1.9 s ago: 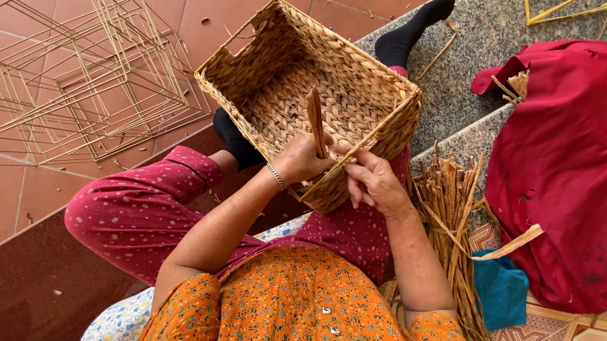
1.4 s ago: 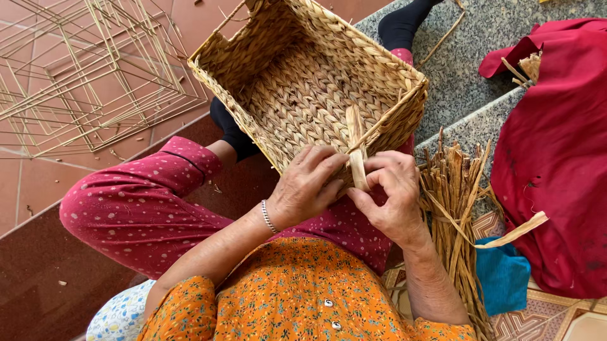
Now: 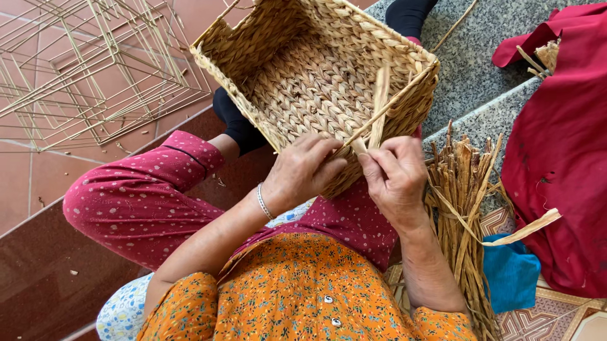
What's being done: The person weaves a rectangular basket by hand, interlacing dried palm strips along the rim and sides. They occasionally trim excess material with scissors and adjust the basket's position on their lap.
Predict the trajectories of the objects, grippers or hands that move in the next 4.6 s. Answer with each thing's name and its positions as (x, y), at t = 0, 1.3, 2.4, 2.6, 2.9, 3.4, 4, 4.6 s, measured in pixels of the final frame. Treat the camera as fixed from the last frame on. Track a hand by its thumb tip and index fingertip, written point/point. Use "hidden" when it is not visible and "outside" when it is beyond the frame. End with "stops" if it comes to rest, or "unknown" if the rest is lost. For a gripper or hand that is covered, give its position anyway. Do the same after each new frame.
rectangular woven basket: (316, 76) (310, 89) (314, 88) (312, 89) (315, 89) (312, 89) stops
dried palm weaving strip: (377, 116) (284, 100) (324, 134) (325, 134) (328, 140) (323, 138) (319, 147) (345, 179)
left hand: (340, 165)/(336, 145) (282, 98)/(221, 56) (324, 169)/(330, 153) (327, 161)/(331, 148) (331, 164)/(334, 154) (328, 158)/(331, 149) (327, 177)/(341, 144) (325, 171)/(321, 160)
right hand: (358, 152)/(367, 149) (333, 164)/(339, 148) (337, 166)/(344, 150) (337, 166)/(344, 150) (337, 167)/(353, 149) (335, 170)/(350, 164) (332, 171)/(339, 168) (363, 218)/(368, 213)

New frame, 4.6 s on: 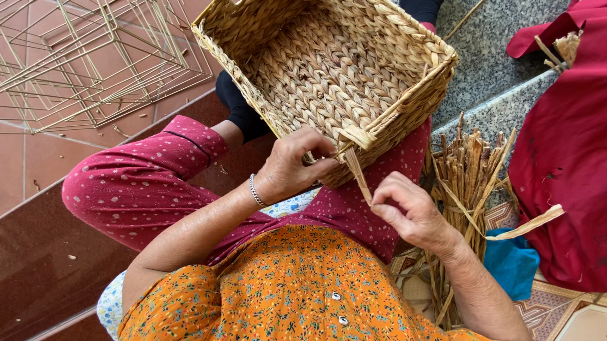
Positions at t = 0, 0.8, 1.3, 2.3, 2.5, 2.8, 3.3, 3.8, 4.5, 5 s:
rectangular woven basket: (324, 70) (329, 66) (332, 66) (338, 50) (340, 41) (340, 51) (326, 37) (362, 63) (389, 78) (382, 80)
dried palm weaving strip: (357, 169) (358, 164) (355, 168) (388, 162) (382, 170) (326, 145) (289, 58) (361, 101) (382, 137) (382, 133)
left hand: (336, 160)/(333, 148) (339, 162)/(337, 147) (341, 152)/(331, 150) (365, 113)/(365, 101) (361, 134)/(391, 119) (367, 135)/(368, 127) (300, 53)/(312, 53) (323, 86)/(328, 74) (341, 124)/(355, 117) (329, 124)/(349, 112)
right hand: (374, 209)/(379, 205) (369, 202)/(373, 197) (353, 163)/(348, 183) (401, 196)/(391, 208) (394, 209)/(388, 221) (444, 162)/(398, 151) (350, 102)/(372, 78) (448, 116)/(464, 100) (416, 148)/(436, 151) (430, 145)/(448, 145)

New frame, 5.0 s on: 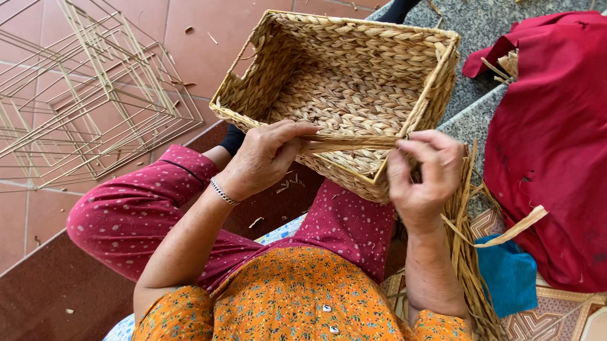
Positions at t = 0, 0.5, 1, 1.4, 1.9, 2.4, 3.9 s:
dried palm weaving strip: (346, 143) (342, 139) (362, 141) (362, 141) (364, 138) (365, 140) (400, 206)
left hand: (301, 142)/(315, 129) (293, 131)/(294, 129) (356, 144)/(359, 134) (365, 159)/(372, 144) (370, 159)/(373, 147) (367, 156)/(369, 139) (371, 172)/(372, 157)
right hand: (389, 148)/(403, 145) (392, 160)/(408, 136) (381, 161)/(402, 144) (380, 163)/(400, 150) (377, 162)/(393, 156) (380, 168)/(389, 159) (455, 224)/(430, 211)

